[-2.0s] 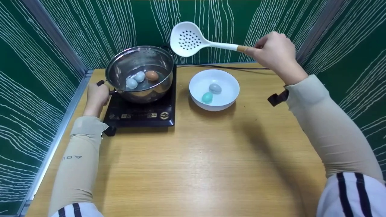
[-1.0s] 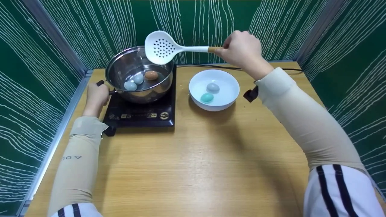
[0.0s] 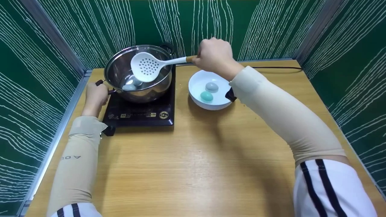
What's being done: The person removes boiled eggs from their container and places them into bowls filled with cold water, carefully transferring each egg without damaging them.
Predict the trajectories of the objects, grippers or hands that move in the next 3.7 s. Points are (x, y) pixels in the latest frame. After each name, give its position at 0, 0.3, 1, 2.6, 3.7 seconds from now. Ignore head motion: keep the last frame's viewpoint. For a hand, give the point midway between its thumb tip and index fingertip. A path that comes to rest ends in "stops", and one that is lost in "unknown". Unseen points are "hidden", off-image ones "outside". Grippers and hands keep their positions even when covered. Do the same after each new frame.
white slotted spoon with wooden handle: (162, 63) (159, 68) (154, 74) (149, 74) (174, 61)
pale blue-grey egg: (129, 87) (129, 87) (129, 87) (127, 74) (150, 59)
right hand: (204, 61) (199, 63) (186, 64) (189, 69) (216, 60)

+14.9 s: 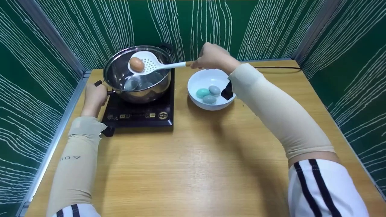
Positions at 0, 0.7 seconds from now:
white slotted spoon with wooden handle: (160, 66) (177, 60)
brown egg: (137, 64) (153, 57)
right hand: (202, 65) (221, 62)

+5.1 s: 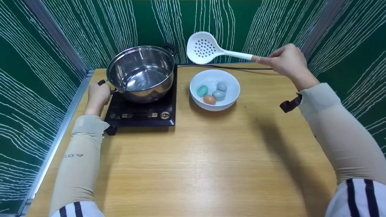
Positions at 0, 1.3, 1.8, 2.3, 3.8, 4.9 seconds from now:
white slotted spoon with wooden handle: (221, 51) (191, 40) (180, 46) (174, 50) (168, 62) (155, 78)
right hand: (268, 61) (240, 44) (224, 47) (212, 47) (194, 47) (185, 66)

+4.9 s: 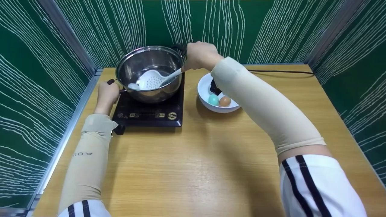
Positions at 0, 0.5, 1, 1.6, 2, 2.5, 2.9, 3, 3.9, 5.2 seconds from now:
white slotted spoon with wooden handle: (164, 79) (163, 64) (170, 57) (162, 67) (154, 76) (154, 81) (153, 77) (153, 75) (167, 69) (190, 61)
pale blue-grey egg: (133, 87) (137, 83) (137, 83) (141, 75) (134, 82) (132, 86) (128, 72) (127, 69) (158, 66) (181, 57)
right hand: (194, 68) (194, 58) (195, 53) (188, 60) (183, 67) (183, 74) (187, 74) (188, 72) (206, 67) (232, 61)

